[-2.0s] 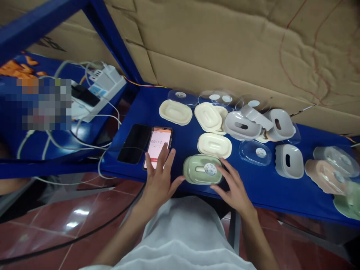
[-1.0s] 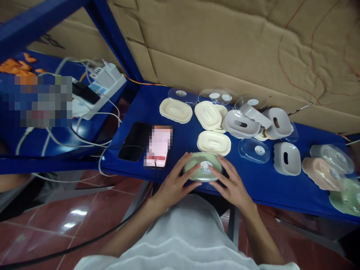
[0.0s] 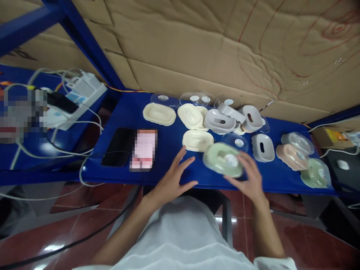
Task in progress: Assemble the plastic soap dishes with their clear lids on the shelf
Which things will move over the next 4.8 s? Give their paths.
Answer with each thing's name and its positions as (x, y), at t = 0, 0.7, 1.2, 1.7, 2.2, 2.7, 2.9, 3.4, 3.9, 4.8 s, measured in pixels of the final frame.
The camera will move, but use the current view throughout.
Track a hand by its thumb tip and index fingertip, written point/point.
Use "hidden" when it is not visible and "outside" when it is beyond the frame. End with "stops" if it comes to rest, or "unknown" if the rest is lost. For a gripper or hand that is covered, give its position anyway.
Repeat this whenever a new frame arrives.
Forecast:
green soap dish with clear lid: (223, 160) (258, 139) (279, 127) stops
cream soap dish base: (198, 140) (199, 139) (193, 154) (189, 156) hidden hidden hidden hidden hidden hidden
grey slotted soap tray: (220, 121) (220, 121) (218, 124) (190, 154) (191, 155) (190, 163) (189, 162) (189, 160) (182, 151) (185, 159)
cream soap dish base: (190, 116) (190, 116) (190, 116) (190, 116) (190, 118) (203, 138) stops
grey slotted soap tray: (232, 113) (232, 113) (232, 113) (232, 113) (232, 113) (232, 113) (232, 113) (230, 114) (221, 163) (224, 163)
left hand: (194, 180)/(194, 157) (191, 160)/(196, 150) (185, 164)/(187, 160) (183, 168)/(188, 156) (183, 168)/(187, 159) (184, 174)/(184, 169) (184, 173)/(183, 168) (184, 171)/(184, 167) (181, 164)/(179, 159) (180, 173)/(180, 166)

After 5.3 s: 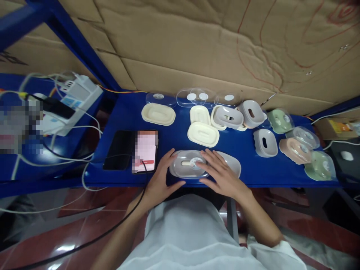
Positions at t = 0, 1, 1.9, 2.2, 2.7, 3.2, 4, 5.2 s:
grey slotted soap tray: (187, 164) (188, 175) (205, 164) (210, 171) (229, 157) (217, 140) stops
clear lid with sticker: (190, 163) (189, 171) (205, 162) (210, 168) (230, 154) (218, 138) stops
cream soap dish base: (203, 134) (203, 134) (203, 134) (203, 134) (193, 154) (196, 165) (192, 165) hidden
grey slotted soap tray: (231, 163) (232, 168) (252, 142) (249, 144) (249, 144) (250, 143) (192, 165) (183, 141)
cream soap dish base: (200, 115) (200, 115) (200, 115) (200, 115) (200, 115) (200, 115) (200, 115) (206, 167)
left hand: (183, 178)/(177, 155) (183, 176)/(180, 160) (196, 175)/(193, 159) (192, 161)/(197, 146) (184, 164)/(189, 159) (187, 176)/(190, 173) (186, 176)/(192, 167) (200, 182)/(206, 170)
right hand: (201, 179)/(193, 162) (229, 161)/(227, 149) (230, 147)/(228, 136) (209, 180)/(208, 162) (222, 162)/(228, 147) (247, 154)/(247, 147) (199, 162)/(194, 153) (214, 181)/(207, 175)

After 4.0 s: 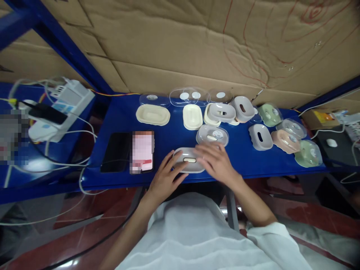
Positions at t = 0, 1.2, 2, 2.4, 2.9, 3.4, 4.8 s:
grey slotted soap tray: (188, 160) (179, 139) (179, 145) (178, 143) (185, 161) (211, 175) (240, 136)
clear lid with sticker: (196, 95) (196, 95) (195, 96) (211, 127) (217, 186) (229, 171) (241, 134)
cream soap dish base: (192, 116) (203, 162) (202, 165) stops
left hand: (184, 173)/(189, 163) (198, 177)/(203, 164) (179, 157)/(176, 154) (179, 157)/(172, 154) (185, 175)/(176, 174) (205, 185)/(203, 171) (193, 179)/(202, 176)
right hand: (195, 157)/(190, 150) (211, 175)/(204, 169) (194, 98)/(192, 94) (227, 120)/(220, 122) (225, 174)/(220, 173) (237, 175)/(232, 170) (236, 151)/(239, 138)

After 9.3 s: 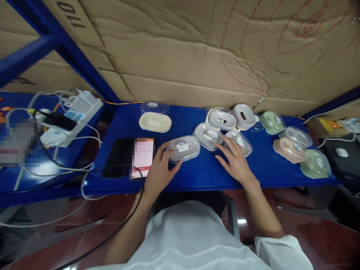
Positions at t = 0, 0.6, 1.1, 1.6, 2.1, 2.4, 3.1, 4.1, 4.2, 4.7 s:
grey slotted soap tray: (183, 149) (181, 133) stops
clear lid with sticker: (183, 147) (181, 131) stops
grey slotted soap tray: (222, 119) (221, 117) (203, 164) (193, 170) (178, 168) (186, 168) (197, 170) (200, 151) stops
cream soap dish base: (210, 118) (210, 118) (210, 118) (213, 117) (214, 145) (202, 181) hidden hidden hidden hidden
cream soap dish base: (155, 122) (155, 122) (155, 122) (155, 122) (155, 122) (155, 122) (155, 122) (154, 124) (154, 125) (185, 167)
left hand: (181, 160)/(177, 151) (186, 170)/(188, 160) (197, 179)/(201, 175) (187, 184)/(191, 182) (168, 187)/(168, 183) (175, 185)/(177, 181) (187, 184)/(193, 181) (159, 137)/(165, 131) (159, 136)/(165, 131) (183, 182)/(195, 175)
right hand: (219, 156)/(215, 144) (225, 122)/(223, 120) (220, 148)/(211, 144) (216, 126)/(214, 125) (234, 160)/(230, 156) (220, 179)/(211, 180) (208, 188)/(201, 177) (220, 138)/(213, 130) (217, 133)/(211, 127) (246, 126)/(243, 119)

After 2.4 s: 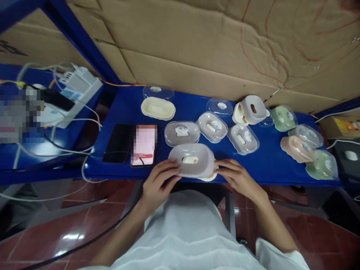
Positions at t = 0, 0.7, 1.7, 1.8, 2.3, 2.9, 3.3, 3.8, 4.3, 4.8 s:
grey slotted soap tray: (191, 160) (202, 162) (208, 143) stops
cream soap dish base: (158, 109) (158, 109) (157, 111) (157, 111) (188, 159) (193, 166) (180, 162) (186, 174) (192, 169) hidden
grey slotted soap tray: (254, 110) (254, 110) (254, 110) (254, 110) (255, 108) (255, 109) (217, 164) (221, 165) (193, 169) (194, 158)
left hand: (177, 175)/(179, 172) (189, 175)/(196, 173) (162, 125)/(169, 119) (162, 124)/(168, 120) (186, 173)/(198, 167) (189, 177)/(193, 173) (172, 176)/(176, 172) (179, 187)/(184, 185) (178, 180)/(183, 172) (184, 171)/(187, 164)
right hand: (223, 174)/(214, 174) (209, 180)/(203, 169) (228, 131)/(221, 122) (226, 125)/(219, 118) (256, 120)/(254, 113) (255, 128)/(256, 120) (227, 184)/(222, 174) (229, 186)/(225, 178) (202, 189)/(196, 181) (227, 164)/(221, 155)

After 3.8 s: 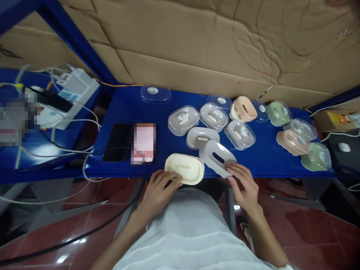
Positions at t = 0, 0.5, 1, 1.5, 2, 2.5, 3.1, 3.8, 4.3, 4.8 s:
cream soap dish base: (184, 169) (191, 164) hidden hidden hidden hidden hidden hidden hidden hidden
grey slotted soap tray: (218, 158) (191, 163) (192, 154) (198, 155) (199, 158) (199, 158) (199, 158) (194, 153) (189, 153) (190, 148)
clear lid with sticker: (219, 102) (219, 102) (219, 102) (220, 100) (222, 99) (216, 128) (200, 156) (194, 150) (188, 149) (190, 145)
left hand: (178, 181)/(183, 179) (178, 176)/(182, 167) (183, 166)/(185, 160) (189, 166)/(190, 161) (190, 169)/(192, 164) (190, 170)/(191, 157) (189, 169)/(191, 162) (185, 162)/(185, 153) (182, 162)/(177, 158) (184, 159)/(186, 147)
right hand: (227, 179)/(222, 171) (201, 183)/(195, 176) (224, 158)/(218, 149) (230, 111)/(226, 101) (227, 105)/(227, 98) (227, 146)/(227, 135) (204, 174)/(207, 162) (225, 161)/(235, 146) (231, 146)/(235, 132) (239, 123)/(237, 118)

